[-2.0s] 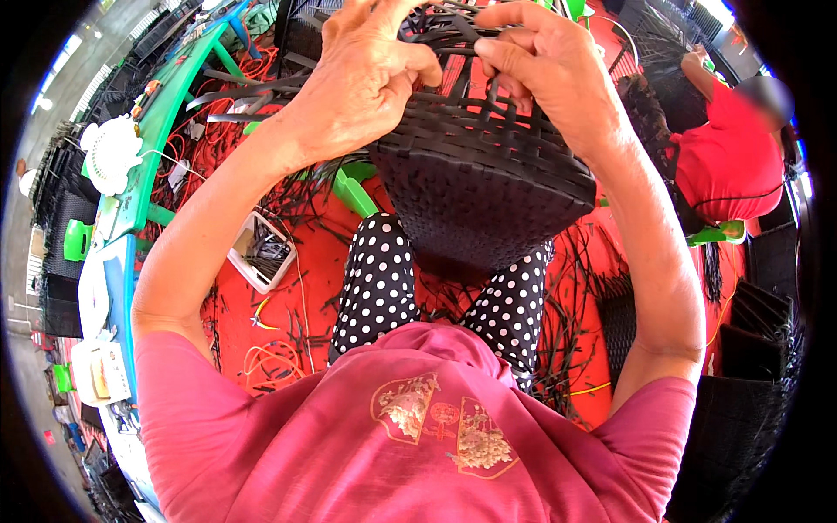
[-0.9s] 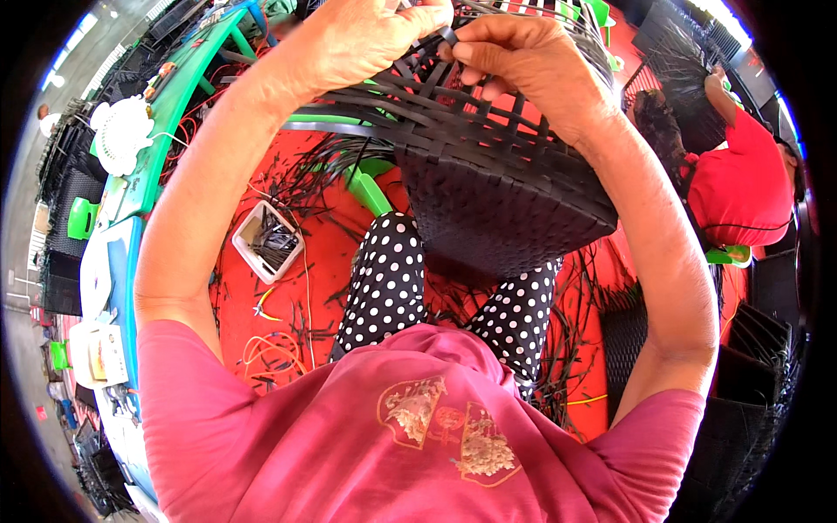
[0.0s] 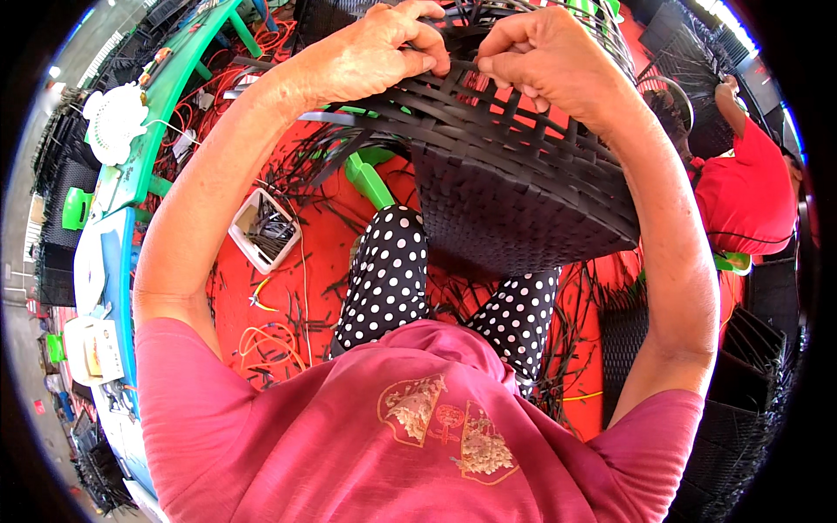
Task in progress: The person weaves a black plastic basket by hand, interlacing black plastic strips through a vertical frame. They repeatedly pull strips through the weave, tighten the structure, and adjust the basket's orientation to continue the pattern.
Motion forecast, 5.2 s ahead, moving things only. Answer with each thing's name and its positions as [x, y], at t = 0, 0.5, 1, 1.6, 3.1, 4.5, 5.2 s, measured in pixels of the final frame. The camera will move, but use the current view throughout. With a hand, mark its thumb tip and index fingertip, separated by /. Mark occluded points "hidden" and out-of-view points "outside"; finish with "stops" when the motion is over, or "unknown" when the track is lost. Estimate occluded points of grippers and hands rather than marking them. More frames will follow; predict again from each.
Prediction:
black woven plastic basket: [510, 150] [509, 143] [539, 141] [554, 136] [519, 123] [511, 190] [511, 232]
black plastic weaving strip: [463, 65] [432, 29] hidden hidden hidden hidden hidden
left hand: [427, 69]/[428, 73] outside outside [504, 241]/[555, 89] [402, 185]/[432, 201] [420, 203]/[439, 200] [440, 278]/[446, 260]
right hand: [487, 71]/[481, 76] [515, 75]/[516, 57] [582, 249]/[664, 172] [539, 229]/[608, 121] [610, 7]/[607, 23] [629, 40]/[627, 33] [691, 133]/[679, 115]

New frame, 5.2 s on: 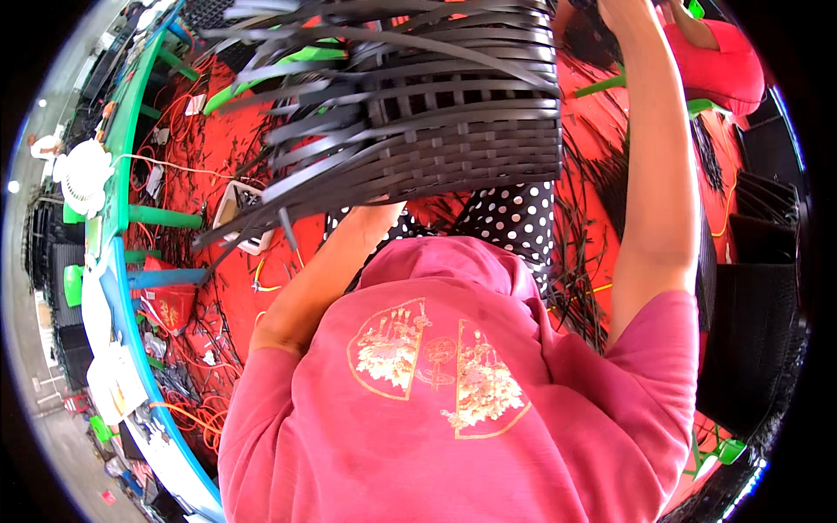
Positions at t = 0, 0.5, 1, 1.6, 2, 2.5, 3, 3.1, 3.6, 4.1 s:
black woven plastic basket: [451, 92] [445, 17] [435, 66] [460, 75] [460, 61] [457, 85] [457, 85] [457, 85] [473, 74] [483, 74]
black plastic weaving strip: hidden hidden [448, 72] [484, 96] [500, 87] [518, 214] [487, 207] [489, 206] [585, 175] [571, 127]
left hand: [408, 172]/[408, 154] [377, 114]/[390, 105] [439, 166]/[433, 152] [428, 112]/[443, 90] [459, 115]/[470, 95] [453, 233]/[457, 219] [428, 228]/[438, 217] [432, 232]/[445, 219] [478, 167]/[497, 134] [501, 129]/[498, 86]
right hand: outside [523, 109]/[565, 68] [511, 121]/[560, 82] [525, 146]/[547, 116] [510, 123]/[523, 96] [550, 220]/[557, 168] [525, 240]/[514, 208] [511, 244]/[503, 211] [584, 183]/[592, 180] [582, 147]/[584, 135]

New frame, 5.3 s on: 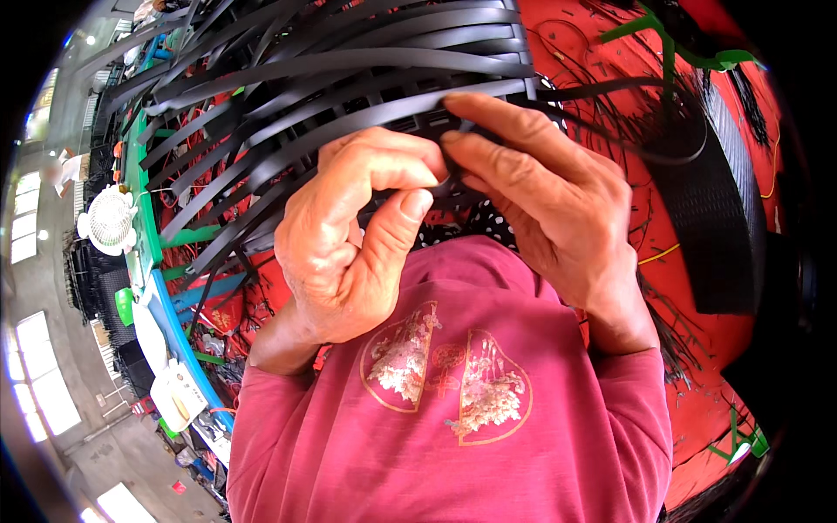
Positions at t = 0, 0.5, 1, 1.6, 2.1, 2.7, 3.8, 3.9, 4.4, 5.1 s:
black woven plastic basket: [412, 85] [414, 96] [411, 88] [364, 103] [368, 88] [336, 121] [340, 131] [337, 130] [341, 129] [356, 128]
black plastic weaving strip: [575, 124] [479, 134] [434, 114] [386, 110] [363, 132] [323, 144] [322, 164] [315, 162] [336, 161] [324, 166]
left hand: [432, 188]/[424, 175] [398, 148]/[400, 113] [403, 117]/[398, 95] [323, 156]/[320, 141] [339, 140]/[338, 115] [274, 176]/[275, 151] [289, 155]/[277, 143] [284, 155]/[275, 144] [299, 146]/[281, 138] [294, 156]/[282, 145]
right hand: [477, 179]/[466, 140] [503, 142]/[496, 127] [467, 113]/[449, 96] [403, 134]/[399, 111] [394, 122]/[373, 115] [351, 150]/[337, 139] [348, 159]/[331, 154] [345, 158]/[326, 153] [365, 169]/[350, 159] [368, 163]/[338, 159]

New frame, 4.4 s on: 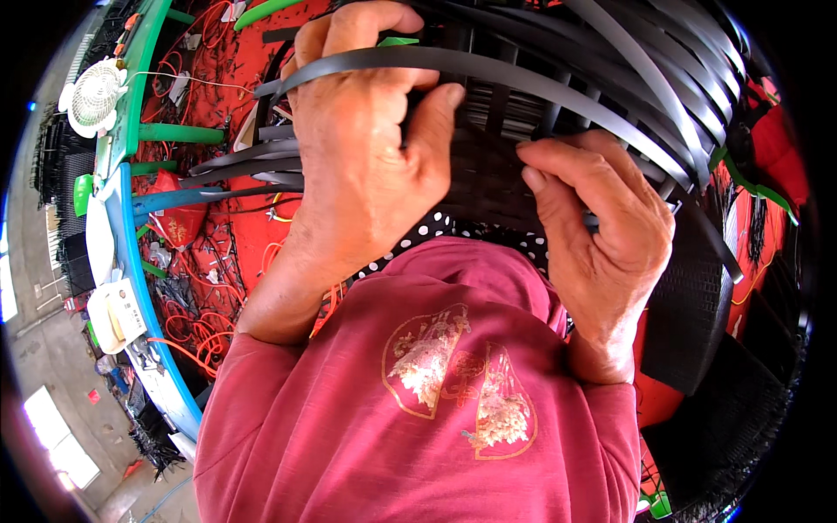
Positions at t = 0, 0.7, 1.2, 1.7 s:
black woven plastic basket: [517, 105] [529, 113] [516, 106] [560, 118]
black plastic weaving strip: [504, 140] [476, 134] [454, 105] [324, 147]
left hand: [443, 88]/[434, 65] [431, 96]/[422, 74] [401, 102]/[430, 77] [189, 173]/[189, 153]
right hand: [532, 169]/[531, 152] [531, 161]/[513, 142] [511, 130]/[489, 111] [488, 153]/[490, 112]

